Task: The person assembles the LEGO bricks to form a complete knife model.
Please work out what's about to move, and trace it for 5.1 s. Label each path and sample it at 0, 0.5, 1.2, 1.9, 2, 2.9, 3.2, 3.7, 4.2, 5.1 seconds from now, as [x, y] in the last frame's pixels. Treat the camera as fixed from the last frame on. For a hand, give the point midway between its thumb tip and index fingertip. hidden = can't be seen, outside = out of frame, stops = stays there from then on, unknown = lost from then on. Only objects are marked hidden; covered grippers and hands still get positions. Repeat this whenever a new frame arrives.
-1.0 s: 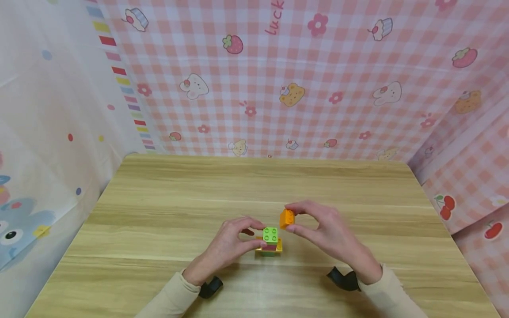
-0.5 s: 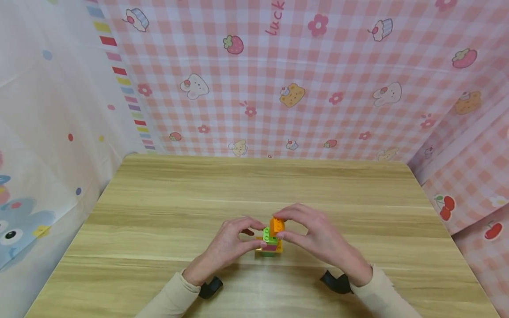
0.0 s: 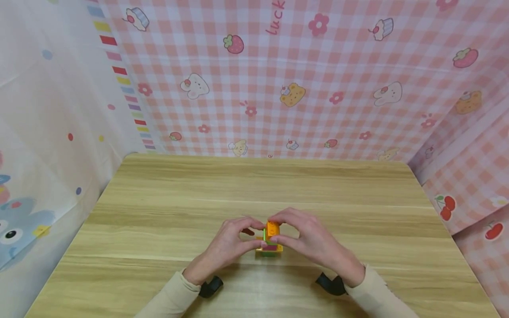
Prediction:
orange curved LEGO brick: [273, 229] [271, 231] [272, 231] [272, 231] [272, 231] [273, 230] [273, 230] [272, 222] [274, 209] [273, 200]
green, yellow and purple LEGO knife body: [270, 246] [270, 246] [270, 247] [270, 248] [270, 248] [270, 249] [271, 248] [270, 244] [271, 237] [272, 229]
left hand: [265, 232] [265, 233] [265, 234] [265, 235] [266, 234] [266, 234] [267, 234] [259, 224] [248, 217] [245, 215]
right hand: [267, 229] [267, 231] [267, 231] [265, 233] [266, 232] [274, 231] [274, 231] [273, 223] [275, 210] [275, 203]

